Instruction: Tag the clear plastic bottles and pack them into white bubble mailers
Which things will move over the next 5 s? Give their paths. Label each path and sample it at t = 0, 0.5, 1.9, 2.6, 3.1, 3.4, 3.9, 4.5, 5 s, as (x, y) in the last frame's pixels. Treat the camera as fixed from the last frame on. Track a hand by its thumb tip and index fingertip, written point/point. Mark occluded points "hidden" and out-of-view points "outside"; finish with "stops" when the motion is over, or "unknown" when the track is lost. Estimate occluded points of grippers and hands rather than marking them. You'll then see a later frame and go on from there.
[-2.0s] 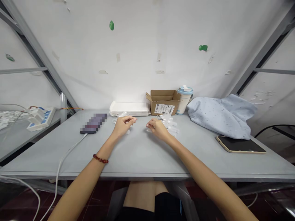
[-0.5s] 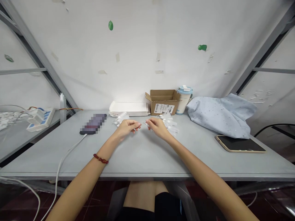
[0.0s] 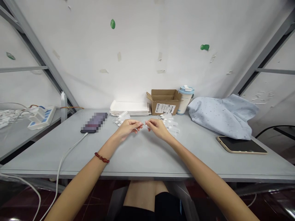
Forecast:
small clear plastic bottle: (146, 125) (145, 125) (145, 126) (145, 124) (141, 118) (124, 114) (125, 116) (125, 116) hidden
left hand: (143, 123)/(142, 127) (143, 123)/(142, 127) (146, 126)/(143, 130) (145, 124)/(144, 128) (134, 117)/(132, 120) (119, 113)/(119, 115) (117, 116)/(116, 116) (122, 115)/(122, 113) (127, 117)/(126, 115)
right hand: (145, 121)/(148, 129) (145, 121)/(149, 130) (145, 123)/(146, 130) (145, 122)/(146, 128) (148, 120)/(149, 124) (153, 123)/(152, 124) (160, 126)/(155, 127) (163, 127)/(159, 127) (160, 126)/(157, 125)

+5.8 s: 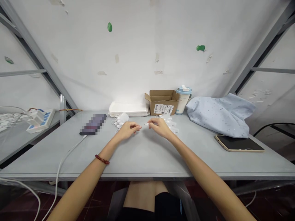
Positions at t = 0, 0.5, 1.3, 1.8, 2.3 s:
right hand: (150, 124)/(148, 127) (150, 124)/(147, 127) (148, 125)/(146, 129) (146, 129)/(144, 131) (145, 130)/(143, 132)

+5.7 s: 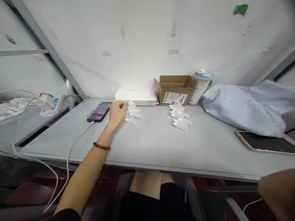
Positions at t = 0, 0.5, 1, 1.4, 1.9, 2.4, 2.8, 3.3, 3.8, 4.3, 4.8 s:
small clear plastic bottle: hidden hidden (164, 121) (156, 120) (156, 121) (156, 121) (157, 121) (156, 121) (155, 124) (155, 125) (156, 116)
left hand: (128, 103)/(129, 107) (135, 105)/(135, 111) (151, 118)/(151, 121) (154, 121)/(154, 120) (154, 118)/(152, 121) (155, 119)/(154, 123) (155, 119)/(154, 122) (155, 120)/(153, 123) (155, 122)/(154, 126) (155, 124)/(154, 128) (151, 115)/(149, 120)

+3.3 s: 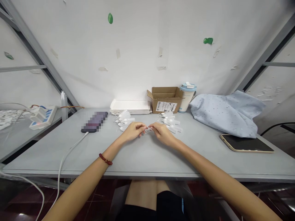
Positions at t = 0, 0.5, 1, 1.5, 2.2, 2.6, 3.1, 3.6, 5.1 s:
small clear plastic bottle: (150, 129) (149, 132) (149, 132) (149, 124) (150, 127) (150, 128) (130, 117) (128, 125) hidden
small clear plastic bottle: hidden hidden hidden hidden hidden hidden hidden (171, 129) (154, 125)
left hand: (148, 127)/(147, 131) (148, 130)/(148, 133) (149, 131)/(147, 136) (144, 123)/(143, 128) (146, 126)/(144, 132) (146, 127)/(144, 133) (128, 116)/(126, 121) (125, 124)/(121, 126) (146, 127)/(143, 131)
right hand: (151, 127)/(147, 129) (152, 129)/(147, 131) (151, 130)/(147, 130) (153, 127)/(150, 124) (153, 129)/(150, 127) (153, 129)/(150, 127) (162, 123)/(162, 121) (169, 126)/(173, 126) (155, 127)/(153, 125)

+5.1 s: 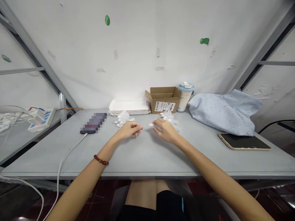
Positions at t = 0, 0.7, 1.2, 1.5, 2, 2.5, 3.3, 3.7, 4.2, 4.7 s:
small clear plastic bottle: (153, 125) (148, 127) (149, 127) (149, 128) (149, 129) (149, 129) (149, 128) (147, 127) (125, 122) (125, 123)
left hand: (145, 127)/(142, 131) (145, 126)/(144, 130) (144, 126)/(143, 130) (145, 126)/(144, 131) (147, 128)/(144, 133) (147, 130)/(145, 133) (145, 125)/(145, 131) (143, 126)/(141, 130) (122, 118)/(120, 120) (117, 119)/(116, 123)
right hand: (154, 127)/(152, 125) (152, 128)/(149, 126) (151, 129)/(149, 127) (151, 129)/(149, 128) (150, 131)/(148, 131) (150, 132)/(149, 132) (150, 130)/(148, 130) (150, 130)/(149, 126) (170, 120)/(170, 120) (175, 121)/(172, 122)

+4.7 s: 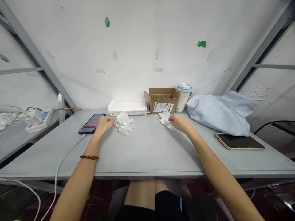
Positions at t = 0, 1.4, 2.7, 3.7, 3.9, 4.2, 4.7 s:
small clear plastic bottle: hidden (161, 124) (149, 129) (148, 132) (148, 131) (148, 132) (144, 125)
left hand: (116, 119)/(115, 123) (137, 121)/(135, 126) (145, 128)/(144, 132) (146, 131)/(144, 135) (147, 131)/(143, 136) (146, 131)/(144, 136) (139, 124)/(136, 130)
right hand: (173, 122)/(170, 123) (161, 125)/(163, 129) (151, 129)/(151, 133) (148, 131)/(148, 136) (148, 131)/(148, 136) (147, 132)/(148, 137) (150, 125)/(152, 131)

